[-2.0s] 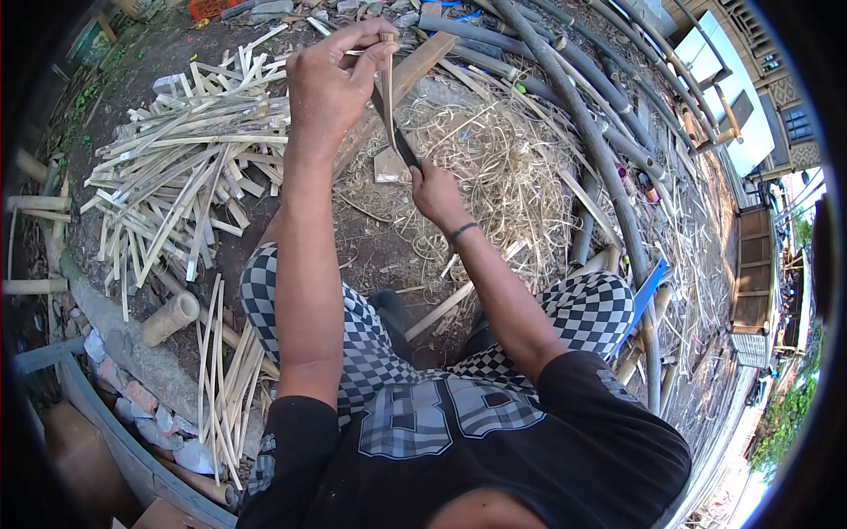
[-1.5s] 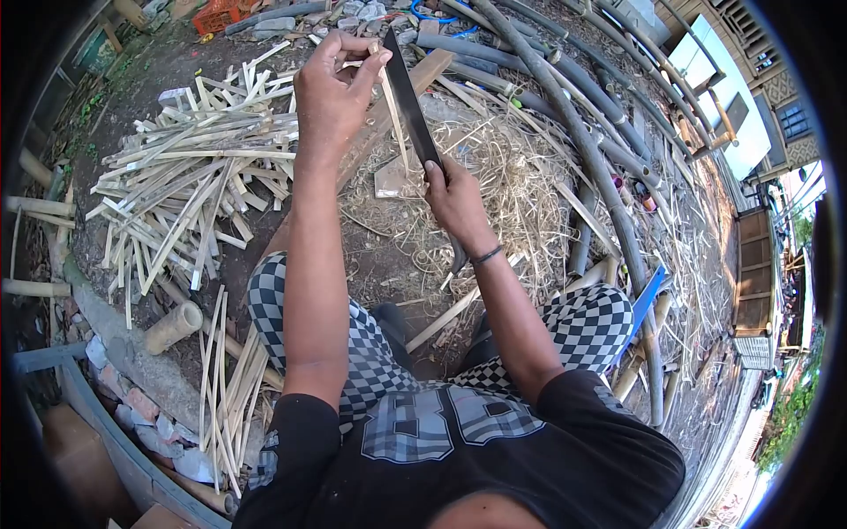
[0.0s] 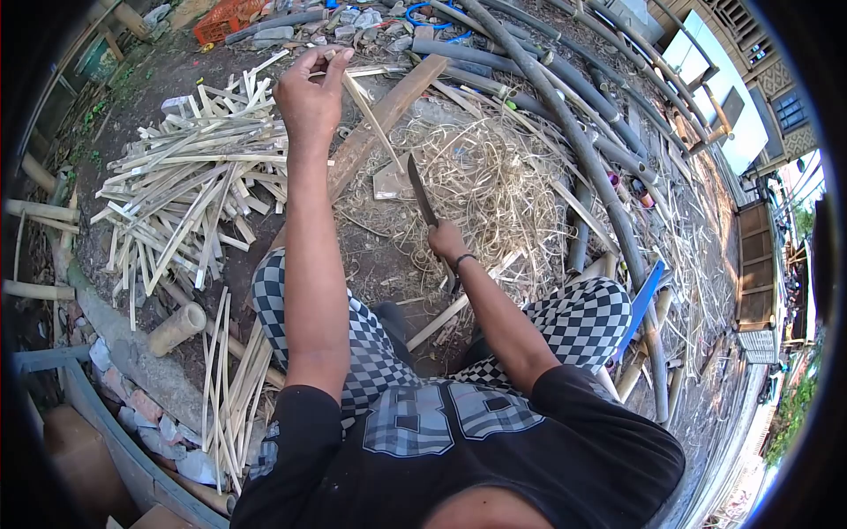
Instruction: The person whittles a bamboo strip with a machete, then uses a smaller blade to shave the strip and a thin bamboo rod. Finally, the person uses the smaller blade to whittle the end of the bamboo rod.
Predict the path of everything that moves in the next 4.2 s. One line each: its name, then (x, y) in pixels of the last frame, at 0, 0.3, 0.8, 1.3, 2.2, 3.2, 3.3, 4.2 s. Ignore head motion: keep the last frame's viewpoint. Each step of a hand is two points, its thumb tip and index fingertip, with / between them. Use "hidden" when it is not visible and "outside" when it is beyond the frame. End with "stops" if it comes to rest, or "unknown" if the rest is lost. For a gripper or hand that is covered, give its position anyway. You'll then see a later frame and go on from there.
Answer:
dark-bladed machete: (426, 206) (416, 170) (421, 211) (423, 217) (432, 184) (475, 168) (470, 167) (455, 138)
pale bamboo strip: (372, 122) (373, 122) (370, 116) (345, 106) (279, 159) hidden hidden hidden
left hand: (348, 49)/(339, 47) (346, 46)/(341, 50) (341, 58)/(342, 54) (295, 38)/(287, 41) (254, 176)/(239, 171) (213, 160)/(212, 152) (197, 164)/(194, 153) (210, 162)/(211, 159)
right hand: (429, 222)/(436, 225) (420, 188)/(428, 193) (423, 228)/(429, 225) (426, 237)/(430, 237) (445, 203)/(451, 201) (499, 201)/(507, 184) (493, 199)/(500, 182) (475, 170)/(474, 157)

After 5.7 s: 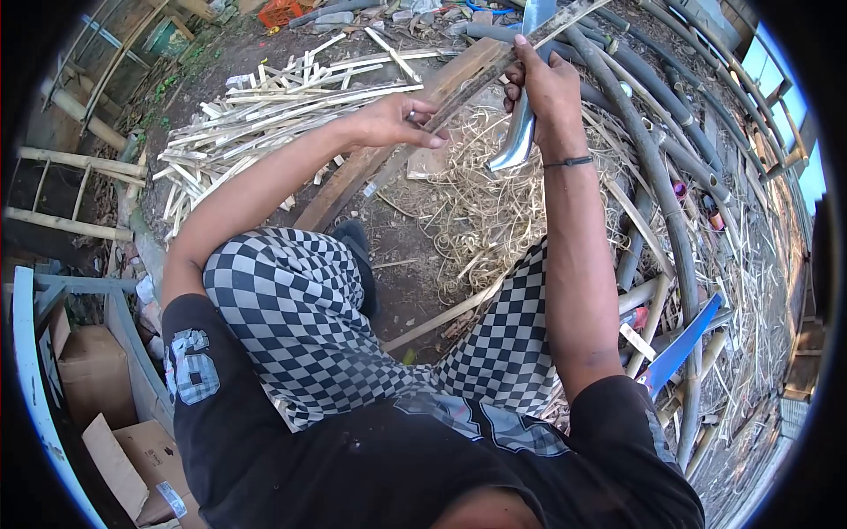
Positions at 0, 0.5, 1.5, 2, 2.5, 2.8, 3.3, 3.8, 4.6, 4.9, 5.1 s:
dark-bladed machete: (529, 73) (585, 86) (443, 184) (468, 194) (522, 188) (514, 171) (519, 182) (538, 205) (508, 137) (492, 59) (499, 30)
flat bamboo strip: (492, 71) (490, 51) (356, 75) (357, 72) (351, 93) (363, 98) (392, 111) (440, 114) (461, 67) (441, 79) (438, 57)
heap of curly bamboo shavings: (490, 198) (490, 198) (490, 198) (490, 198) (581, 191) (576, 178) stops
left hand: (439, 139)/(447, 113) (327, 78)/(329, 66) outside (257, 2)/outside (273, 17)/(276, 7) (298, 27)/(301, 16) (349, 39)/(354, 26) (422, 18)/(420, 4) (471, 13)/outside (446, 14)/outside (439, 14)/outside
right hand: (513, 35)/(517, 52) (596, 57)/(589, 64) (446, 137)/(432, 162) (463, 206)/(474, 197) (514, 186)/(517, 188) (498, 173)/(505, 185) (500, 188)/(511, 189) (522, 209)/(537, 205) (488, 139)/(499, 150) (481, 73)/(499, 64) (483, 53)/(494, 48)

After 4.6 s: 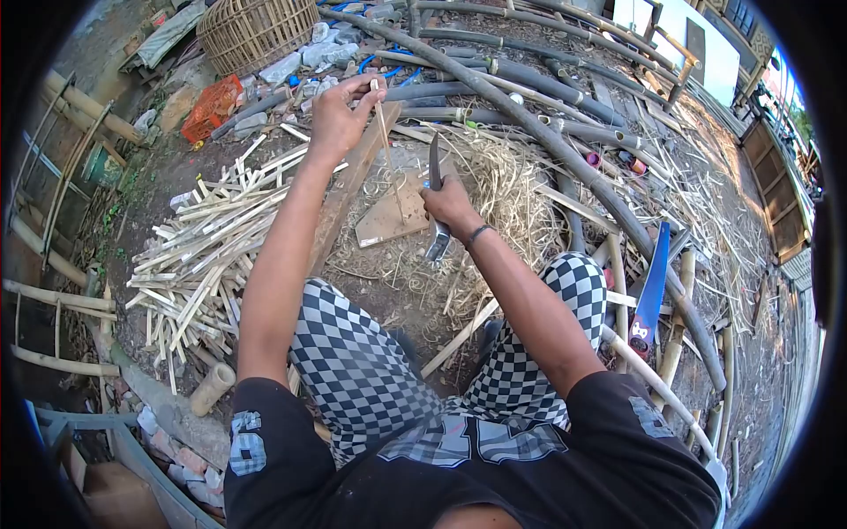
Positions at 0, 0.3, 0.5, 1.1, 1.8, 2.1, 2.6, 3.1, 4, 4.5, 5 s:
dark-bladed machete: (435, 179) (406, 120) (405, 97) (391, 126) (391, 118) (389, 135) (384, 132) (387, 182) (356, 176) (341, 182) (361, 186)
flat bamboo strip: (385, 135) (374, 150) (367, 132) (383, 134) (386, 131) (382, 135) (377, 138) (364, 143) (331, 164) (312, 175) (328, 175)
left hand: (382, 90)/(378, 79) (364, 96)/(362, 79) (359, 98)/(356, 84) (372, 103)/(370, 89) (380, 100)/(377, 86) (376, 101)/(371, 86) (368, 101)/(364, 87) (354, 84)/(347, 83) (301, 80)/(315, 116) (267, 101)/(283, 132) (282, 95)/(295, 129)
right hand: (421, 186)/(432, 192) (402, 135)/(412, 123) (400, 119)/(405, 112) (399, 148)/(401, 149) (398, 140)/(403, 136) (396, 151)/(400, 147) (390, 155)/(395, 154) (395, 203)/(398, 195) (363, 210)/(369, 214) (354, 213)/(361, 218) (374, 217)/(381, 220)

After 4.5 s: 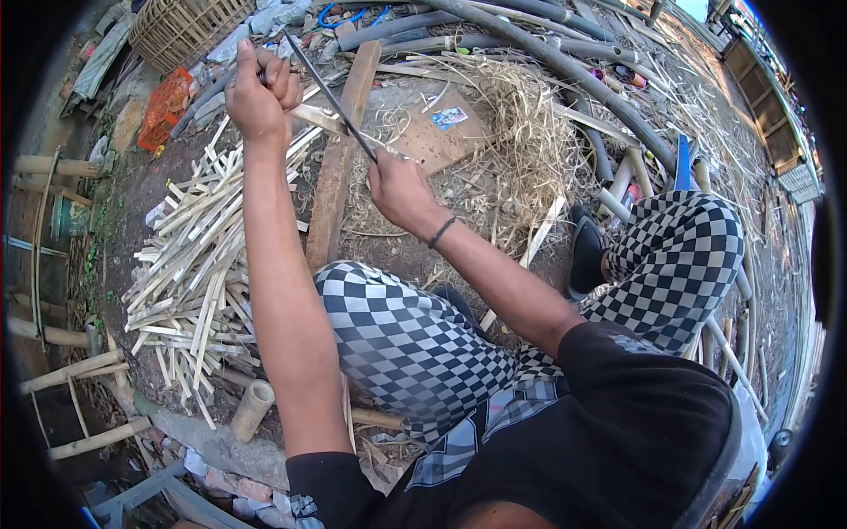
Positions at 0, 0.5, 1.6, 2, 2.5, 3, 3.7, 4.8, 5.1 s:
dark-bladed machete: (351, 128) (372, 129) (411, 158) (362, 124) (423, 165) (352, 111) (333, 125) (390, 150) (384, 152)
flat bamboo strip: (323, 120) (347, 114) (349, 115) (346, 110) (349, 118) (341, 104) (348, 130) (353, 125) (360, 121)
left hand: (240, 37)/(270, 72) (261, 21)/(289, 62) (249, 24)/(285, 66) (264, 21)/(294, 60) (245, 33)/(280, 68) (247, 28)/(301, 51) (216, 73)/(258, 93) (220, 58)/(264, 73) (222, 53)/(268, 70)
right hand: (376, 163)/(384, 167) (398, 163)/(405, 165) (423, 181)/(429, 186) (393, 155)/(396, 157) (430, 182)/(435, 188) (375, 152)/(381, 153) (358, 165)/(365, 165) (404, 176)/(406, 173) (396, 169)/(400, 169)

